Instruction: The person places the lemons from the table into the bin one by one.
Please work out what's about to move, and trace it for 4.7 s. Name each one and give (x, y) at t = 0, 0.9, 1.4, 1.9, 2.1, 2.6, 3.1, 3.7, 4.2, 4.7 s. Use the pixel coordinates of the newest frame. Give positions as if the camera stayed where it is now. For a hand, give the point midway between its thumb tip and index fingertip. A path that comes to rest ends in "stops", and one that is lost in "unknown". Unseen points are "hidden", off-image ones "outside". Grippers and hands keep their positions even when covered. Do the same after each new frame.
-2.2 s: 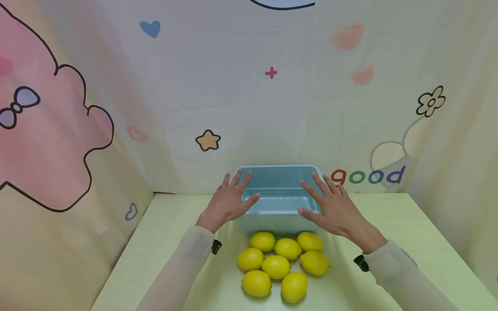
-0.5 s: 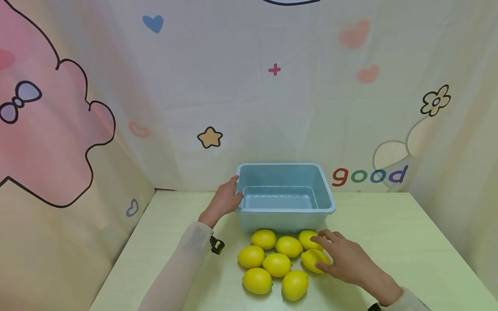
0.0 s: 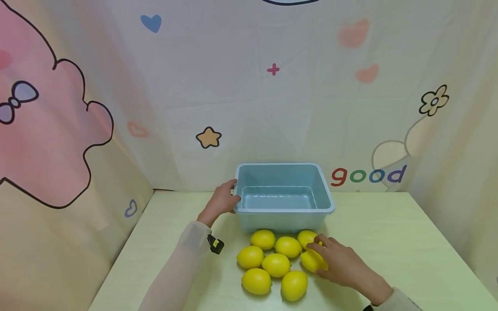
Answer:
yellow lemon: (314, 261) (314, 267) (315, 268) (317, 266) (319, 264) (319, 250) (312, 228) (309, 207) (300, 190) (294, 178)
right hand: (310, 254) (305, 264) (307, 267) (309, 263) (311, 260) (308, 246) (301, 225) (298, 205) (291, 190) (286, 179)

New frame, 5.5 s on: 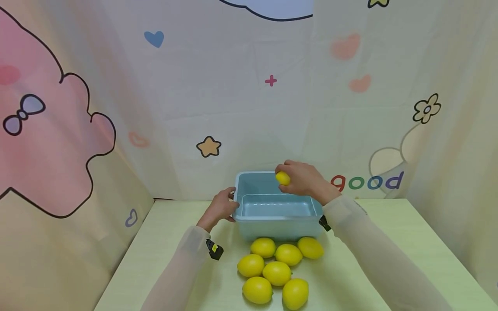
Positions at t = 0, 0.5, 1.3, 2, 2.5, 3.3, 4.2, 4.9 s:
yellow lemon: (286, 178) (283, 176) (284, 179) (296, 195) (271, 211) stops
right hand: (279, 181) (279, 180) (283, 188) (287, 191) (287, 190) (286, 194) (291, 210) (297, 236)

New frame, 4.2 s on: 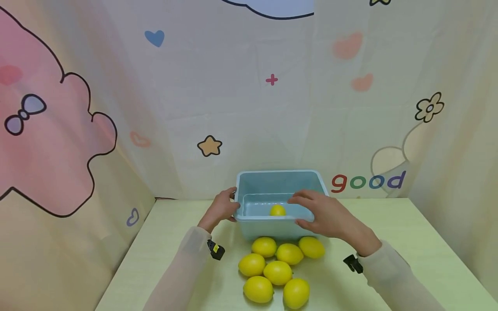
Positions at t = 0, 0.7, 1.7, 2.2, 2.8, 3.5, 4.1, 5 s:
yellow lemon: (311, 247) (311, 247) (311, 247) (312, 252) (314, 258) (319, 260) (317, 254) (314, 249)
right hand: (292, 210) (298, 236) (303, 247) (304, 249) (307, 256) (313, 258) (309, 254) (304, 248)

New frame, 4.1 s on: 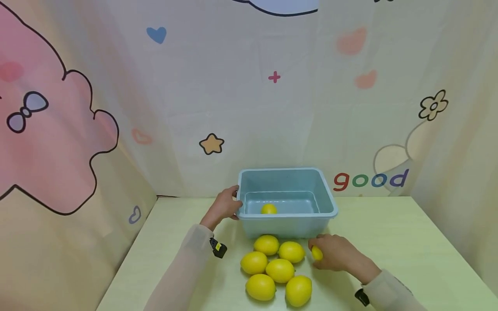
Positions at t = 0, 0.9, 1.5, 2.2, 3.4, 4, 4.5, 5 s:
yellow lemon: (320, 252) (316, 248) (318, 232) (316, 211) (307, 174) (303, 166) (300, 168) (298, 174)
right hand: (312, 253) (307, 247) (308, 231) (306, 212) (299, 177) (296, 170) (293, 173) (291, 178)

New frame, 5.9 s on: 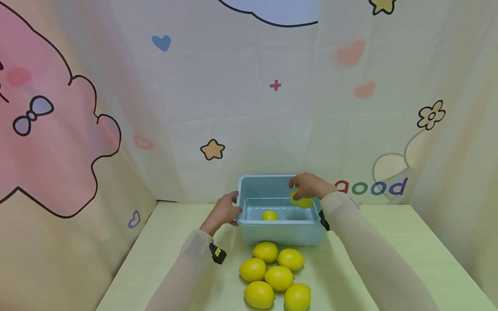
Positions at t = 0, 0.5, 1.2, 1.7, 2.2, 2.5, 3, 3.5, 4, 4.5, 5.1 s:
yellow lemon: (302, 199) (284, 210) stops
right hand: (291, 192) (292, 189) (293, 191) (292, 196) (292, 205) (293, 212) (292, 231) (291, 246) (288, 252) (285, 255) (287, 258)

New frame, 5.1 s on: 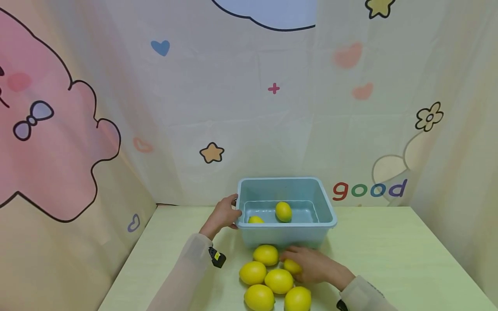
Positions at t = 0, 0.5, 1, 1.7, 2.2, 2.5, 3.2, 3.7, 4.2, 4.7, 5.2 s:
yellow lemon: (294, 265) (296, 266) (298, 267) (301, 265) (299, 262) (299, 254) (300, 233) (300, 219) (298, 205) (295, 191) (291, 183)
right hand: (287, 261) (289, 263) (291, 263) (293, 261) (290, 257) (289, 250) (290, 230) (290, 217) (289, 204) (286, 192) (284, 185)

